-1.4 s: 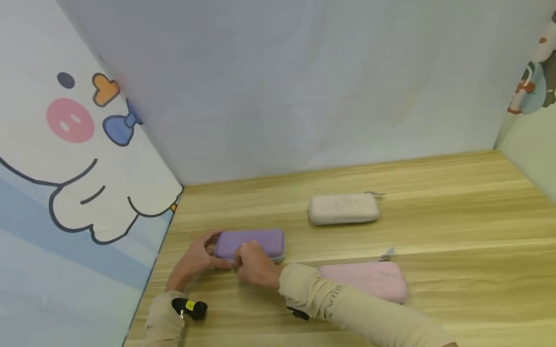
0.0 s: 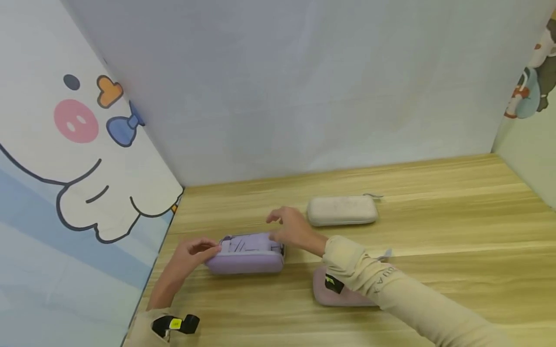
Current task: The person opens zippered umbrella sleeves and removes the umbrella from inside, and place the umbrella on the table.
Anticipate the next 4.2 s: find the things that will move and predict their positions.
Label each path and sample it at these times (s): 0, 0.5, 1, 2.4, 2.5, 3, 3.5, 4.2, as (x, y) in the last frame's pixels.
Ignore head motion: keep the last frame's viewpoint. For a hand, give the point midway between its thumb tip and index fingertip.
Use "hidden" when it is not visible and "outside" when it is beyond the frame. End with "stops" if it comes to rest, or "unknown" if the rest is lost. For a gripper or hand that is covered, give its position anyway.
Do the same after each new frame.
purple zippered umbrella case: (246, 261) (246, 270) stops
left hand: (220, 242) (217, 260) (220, 267) stops
right hand: (265, 227) (267, 241) (269, 245) (265, 248) (263, 247) (259, 248) (262, 245) (263, 243)

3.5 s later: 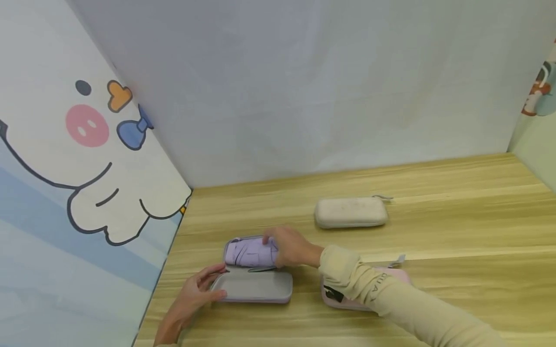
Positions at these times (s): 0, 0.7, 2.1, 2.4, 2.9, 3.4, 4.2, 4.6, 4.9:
folded purple umbrella: (255, 253) (257, 251) (258, 225) (259, 220) (260, 218) (263, 218) stops
left hand: (225, 271) (225, 272) (225, 270) (225, 270) (222, 270) (224, 269) (221, 261) (215, 244) (217, 236)
right hand: (269, 248) (271, 246) (274, 223) (275, 219) (271, 216) (277, 215) (279, 209) stops

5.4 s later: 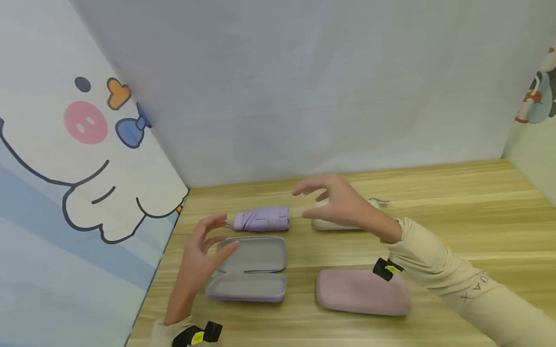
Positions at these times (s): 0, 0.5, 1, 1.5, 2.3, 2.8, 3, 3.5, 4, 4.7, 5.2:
left hand: (231, 225) (253, 227) (279, 238) (297, 249) (321, 270) (327, 282) stops
right hand: (293, 202) (328, 209) (351, 221) (367, 233) (384, 256) (378, 260) (374, 261) (378, 258) (378, 263) (377, 261) (382, 260)

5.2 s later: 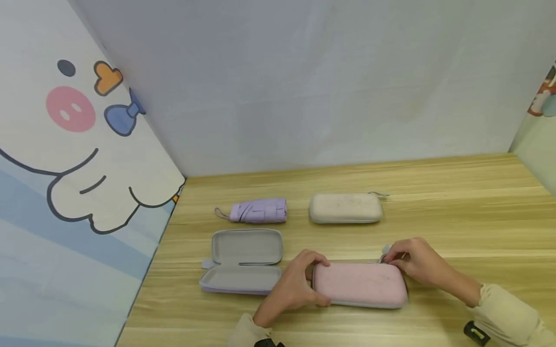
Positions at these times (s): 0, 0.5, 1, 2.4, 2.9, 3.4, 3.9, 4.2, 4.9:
right hand: (379, 258) (386, 260) (388, 263) (397, 277) (399, 280) (400, 287) (401, 293) (401, 297) (400, 302)

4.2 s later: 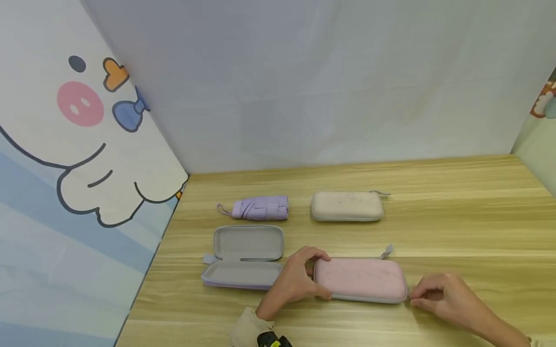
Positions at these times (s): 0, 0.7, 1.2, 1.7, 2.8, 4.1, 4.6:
right hand: (401, 295) (400, 299) (396, 303) (389, 305) (374, 306) (359, 303) (352, 303)

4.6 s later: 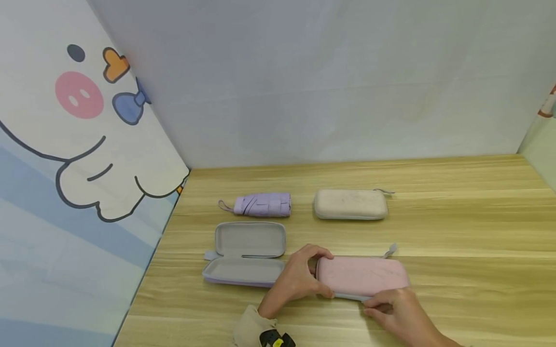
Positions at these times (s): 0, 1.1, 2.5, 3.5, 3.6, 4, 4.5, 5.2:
left hand: (328, 270) (328, 270) (329, 270) (332, 270) (332, 270) (332, 273) (335, 275) (346, 282)
right hand: (356, 302) (340, 300) (324, 299) (326, 303) (327, 304) (330, 306) stops

